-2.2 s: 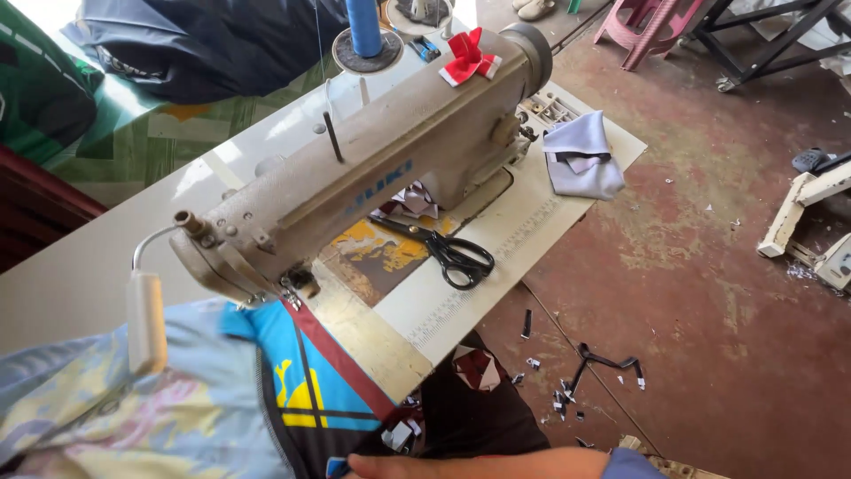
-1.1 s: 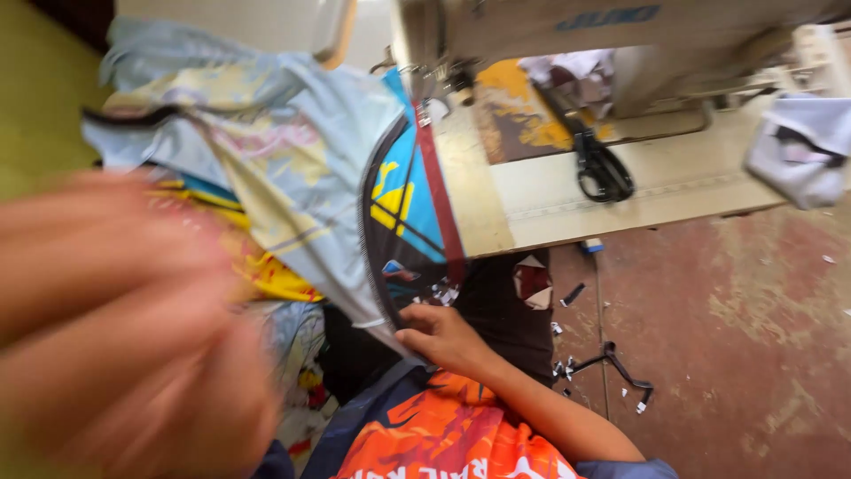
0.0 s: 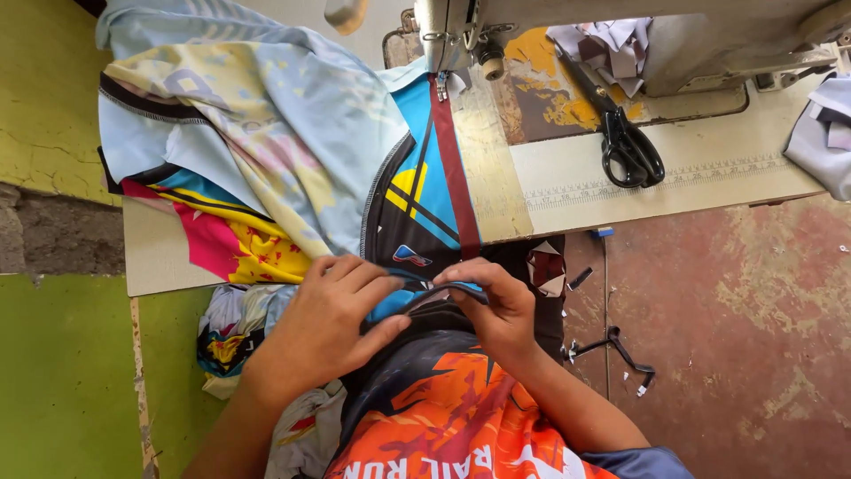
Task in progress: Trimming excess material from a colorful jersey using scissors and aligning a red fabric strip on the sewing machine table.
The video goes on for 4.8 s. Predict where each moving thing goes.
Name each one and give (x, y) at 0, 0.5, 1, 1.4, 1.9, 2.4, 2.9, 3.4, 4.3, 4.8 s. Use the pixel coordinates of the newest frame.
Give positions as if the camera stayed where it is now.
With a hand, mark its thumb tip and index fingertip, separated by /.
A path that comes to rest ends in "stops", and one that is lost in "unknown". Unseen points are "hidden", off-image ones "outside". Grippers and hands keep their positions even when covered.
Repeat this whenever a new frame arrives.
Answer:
colorful printed jersey: (286, 160) (297, 160) (300, 164) (304, 160) (309, 161) (304, 157) (312, 154) (311, 159) (296, 153) (293, 143)
dark red fabric strip: (456, 184) (456, 184) (456, 184) (525, 186) (517, 174) stops
left hand: (407, 318)/(401, 289) (403, 255)/(412, 250) (420, 208)/(421, 210) (418, 213)/(422, 212) (446, 258)/(455, 254) (441, 199)/(440, 198) (436, 203)/(436, 200) (436, 204)/(437, 200) (433, 193)/(435, 185) (440, 211)/(449, 193)
right hand: (455, 290)/(451, 278) (422, 293)/(428, 267) (455, 273)/(468, 260) (582, 256)/(577, 254) (448, 308)/(448, 295) (467, 262)/(480, 252) (470, 273)/(466, 294) (469, 274)/(471, 267) (463, 275)/(457, 285) (462, 278)/(455, 287)

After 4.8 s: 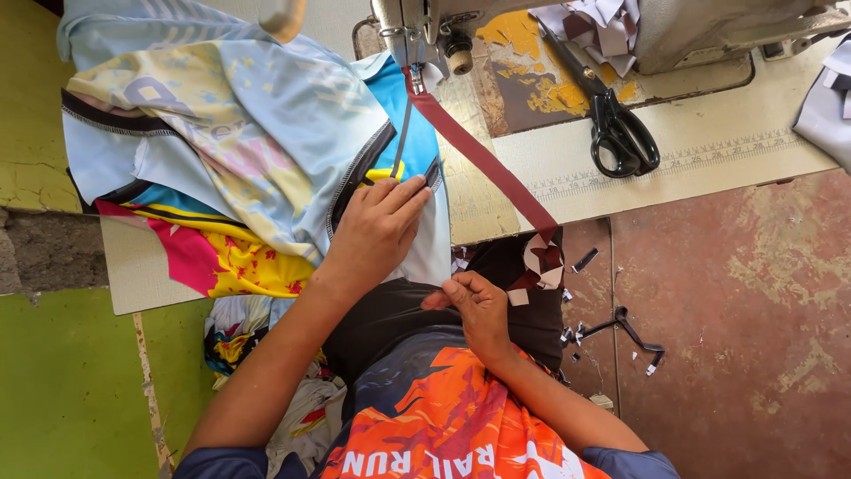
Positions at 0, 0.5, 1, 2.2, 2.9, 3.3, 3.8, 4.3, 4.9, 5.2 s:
colorful printed jersey: (259, 153) (254, 151) (248, 146) (248, 147) (238, 151) (233, 146) (230, 144) (228, 139) (238, 146) (254, 163)
dark red fabric strip: (495, 170) (495, 170) (484, 162) (422, 152) (419, 146) (419, 152) (418, 146) (416, 133) (417, 127) (419, 144)
left hand: (420, 213)/(429, 193) (420, 212)/(432, 187) (417, 216)/(432, 187) (404, 215)/(426, 189) (404, 212)/(426, 188) (401, 213)/(427, 189) (399, 210)/(428, 186) (398, 185)/(427, 161) (395, 162)/(421, 133) (395, 163)/(419, 138)
right hand: (447, 281)/(441, 290) (446, 282)/(440, 290) (496, 230)/(499, 224) (430, 232)/(431, 229) (427, 239)/(430, 234) (426, 241)/(430, 236) (427, 239)/(431, 235) (425, 206)/(429, 209) (428, 186)/(427, 175) (448, 213)/(431, 199)

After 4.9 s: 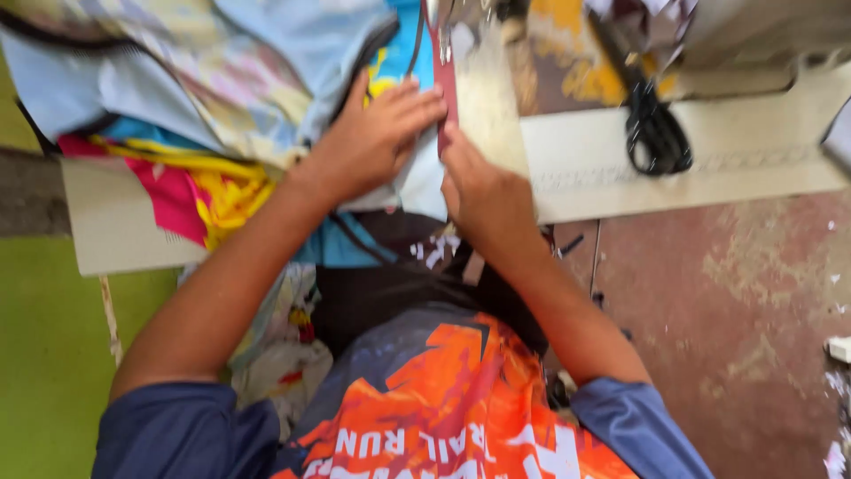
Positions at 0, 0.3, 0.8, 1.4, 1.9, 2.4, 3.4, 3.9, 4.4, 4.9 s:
colorful printed jersey: (239, 100) (257, 122) (258, 101) (252, 80) (263, 69) (230, 70) (268, 74) (267, 81) (238, 66) (256, 61)
dark red fabric strip: (447, 100) (447, 119) (451, 110) (452, 101) (455, 131) (445, 142) stops
left hand: (414, 136)/(447, 107) (415, 137)/(445, 112) (416, 129)/(444, 106) (411, 101)/(443, 69) (445, 186)/(464, 151) (425, 179)/(445, 165) (424, 188)/(437, 177) (420, 192)/(441, 171) stops
right hand: (452, 168)/(452, 156) (469, 199)/(453, 182) (471, 197)/(453, 177) (466, 169)/(454, 153) (465, 281)/(449, 251) (479, 197)/(469, 175) outside unknown

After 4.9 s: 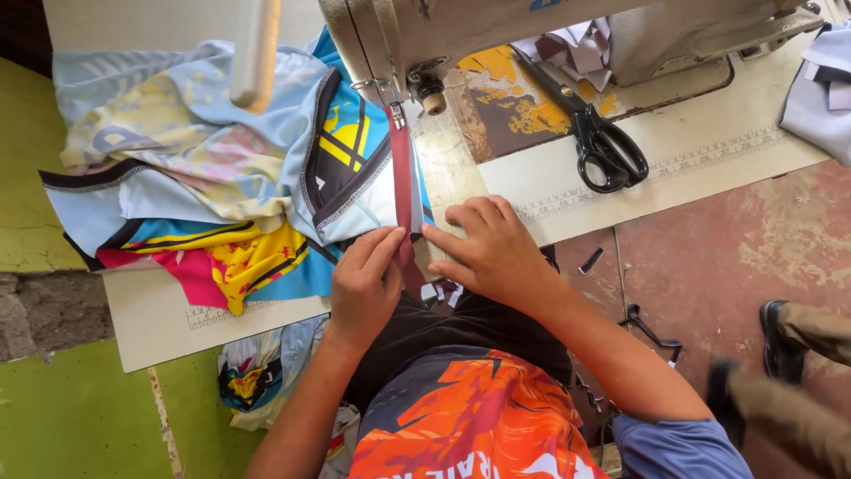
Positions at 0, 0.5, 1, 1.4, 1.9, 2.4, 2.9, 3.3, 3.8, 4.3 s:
colorful printed jersey: (233, 173) (229, 170) (223, 173) (215, 174) (211, 176) (205, 172) (203, 161) (240, 165) (244, 179) (242, 183)
dark red fabric strip: (403, 202) (404, 198) (414, 189) (414, 199) (412, 192) (409, 192) (413, 201) (416, 192) (393, 205) (394, 201)
left hand: (395, 247)/(406, 226) (401, 248)/(411, 228) (421, 246)/(428, 231) (388, 190)/(397, 175) (411, 207)/(405, 173) (406, 192)/(401, 157) (400, 165)/(391, 130) (386, 207)/(380, 183) (397, 213)/(398, 208) (396, 220)/(398, 213)
right hand: (427, 264)/(426, 229) (430, 263)/(431, 229) (432, 264)/(434, 234) (431, 262)/(432, 234) (428, 259)/(432, 236) (419, 240)/(425, 221) (405, 213)/(419, 193) (425, 228)/(424, 198) (436, 210)/(428, 187) (419, 219)/(418, 190)

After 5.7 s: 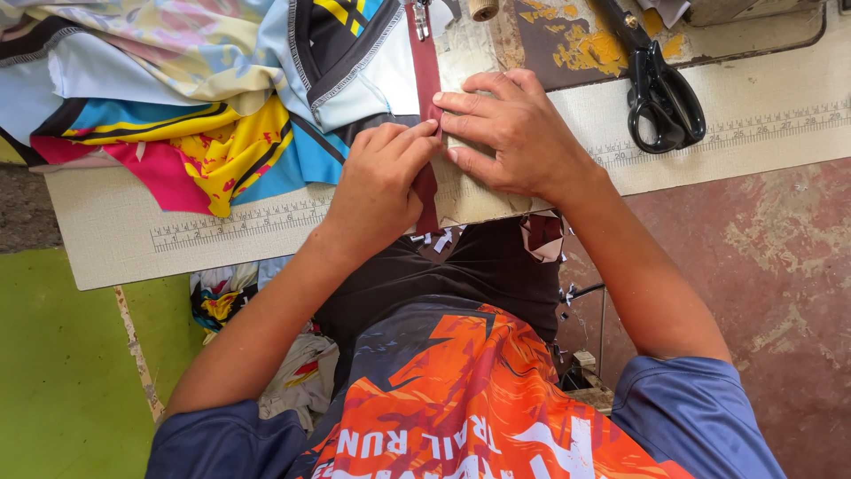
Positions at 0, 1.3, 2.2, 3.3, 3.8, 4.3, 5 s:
colorful printed jersey: (219, 80) (186, 65) (159, 43) (161, 37) (179, 44) stops
black scissors: (652, 77) (652, 77) (652, 77) (652, 77) (649, 62) (636, 94) (558, 49)
left hand: (411, 164)/(436, 146) (382, 108)/(414, 80) (378, 63)/(413, 32) (378, 55)/(416, 28) (390, 93)/(419, 59) (417, 149)/(419, 149) (421, 154)/(424, 157)
right hand: (450, 152)/(439, 125) (435, 113)/(430, 86) (544, 103)/(557, 59) (786, 61)/(824, 8) (654, 121)/(666, 109) (675, 114)/(649, 105) (600, 56)/(583, 65)

